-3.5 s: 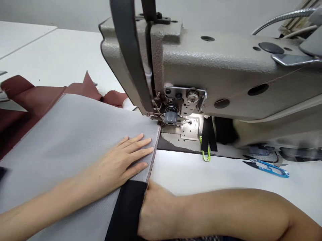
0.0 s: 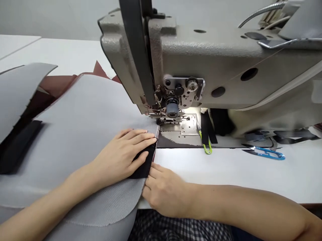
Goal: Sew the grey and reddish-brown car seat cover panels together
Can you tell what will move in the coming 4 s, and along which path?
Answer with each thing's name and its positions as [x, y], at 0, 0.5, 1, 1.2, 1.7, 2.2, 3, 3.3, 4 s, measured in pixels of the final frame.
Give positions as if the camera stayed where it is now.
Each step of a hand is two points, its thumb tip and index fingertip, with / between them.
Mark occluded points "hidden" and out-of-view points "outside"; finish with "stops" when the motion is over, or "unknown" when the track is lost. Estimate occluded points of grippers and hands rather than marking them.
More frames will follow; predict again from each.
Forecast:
grey and reddish-brown car seat cover: [75, 151] [71, 151] [69, 155] [72, 151] [118, 143] [104, 143] [70, 155] [73, 152] [75, 154]
left hand: [147, 152]/[156, 141] [149, 148]/[157, 141] [153, 138]/[158, 131] [153, 136]/[158, 131] [158, 139]/[159, 134] [156, 140]/[160, 133] [155, 142]/[158, 136] [155, 139]/[158, 134] [155, 144]/[157, 138]
right hand: [143, 191]/[144, 192] [147, 186]/[148, 189] [156, 167]/[156, 174] [155, 165]/[155, 171] [154, 165]/[154, 168] [157, 162]/[157, 168] [182, 121]/[182, 122] [183, 120]/[182, 122] [169, 135]/[158, 132]

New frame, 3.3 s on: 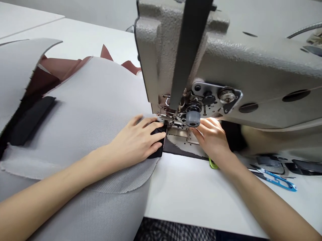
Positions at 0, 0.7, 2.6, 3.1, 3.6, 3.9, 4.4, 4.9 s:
grey and reddish-brown car seat cover: [75, 141] [77, 143] outside hidden [6, 135] [48, 128] [67, 129] [68, 129]
right hand: [193, 127]/[191, 129] [176, 140]/[165, 134] [144, 187]/[131, 161] [145, 209]/[135, 200] [150, 181]/[149, 178] [153, 181]/[153, 179] [154, 180]/[150, 174] [159, 179]/[154, 173]

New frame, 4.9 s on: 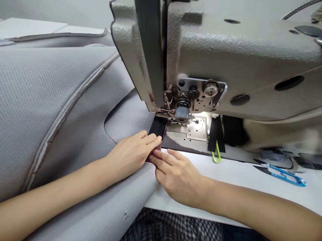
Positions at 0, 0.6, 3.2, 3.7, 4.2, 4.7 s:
grey and reddish-brown car seat cover: [73, 131] [66, 126] [50, 136] [62, 127] [66, 122] [70, 125]
left hand: [147, 146]/[157, 145] [152, 140]/[159, 139] unknown
right hand: [158, 174]/[154, 168] [163, 158]/[157, 157] [149, 172]/[149, 160] [146, 169]/[150, 151] [161, 163]/[154, 152] [161, 156]/[154, 145]

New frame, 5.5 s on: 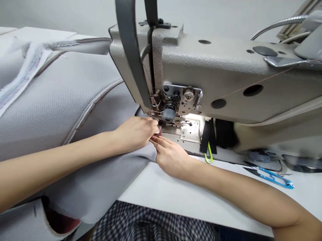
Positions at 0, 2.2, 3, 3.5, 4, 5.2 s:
grey and reddish-brown car seat cover: [75, 127] [63, 110] [70, 113] [76, 109] [79, 113] [81, 111]
left hand: [149, 132]/[152, 137] [113, 120]/[118, 119] [136, 134]/[158, 126] [139, 139]/[154, 136] [144, 142]/[154, 141] [149, 138]/[155, 136]
right hand: [155, 154]/[150, 146] [128, 189]/[120, 183] [140, 166]/[135, 152] [143, 168]/[141, 155] [145, 165]/[142, 154] [134, 179]/[141, 170]

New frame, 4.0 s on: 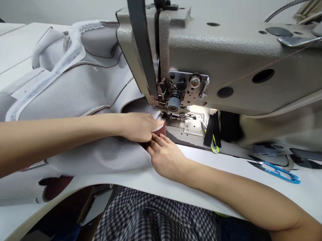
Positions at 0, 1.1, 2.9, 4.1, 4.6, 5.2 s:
grey and reddish-brown car seat cover: [86, 104] [88, 102] [62, 110] [72, 121] [79, 111] [85, 106]
right hand: [149, 156]/[145, 146] [139, 168]/[145, 160] [59, 138]/[78, 143] [120, 184]/[116, 175] [128, 185]/[127, 176] [136, 170]/[134, 166]

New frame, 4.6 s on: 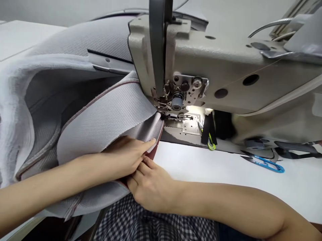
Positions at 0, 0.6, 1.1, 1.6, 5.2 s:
grey and reddish-brown car seat cover: [78, 114] [85, 109] [81, 104] [81, 103] hidden
right hand: [130, 187]/[127, 179] [137, 172]/[135, 168] [143, 161]/[140, 158] [149, 157]/[147, 155] [85, 227]/[85, 220]

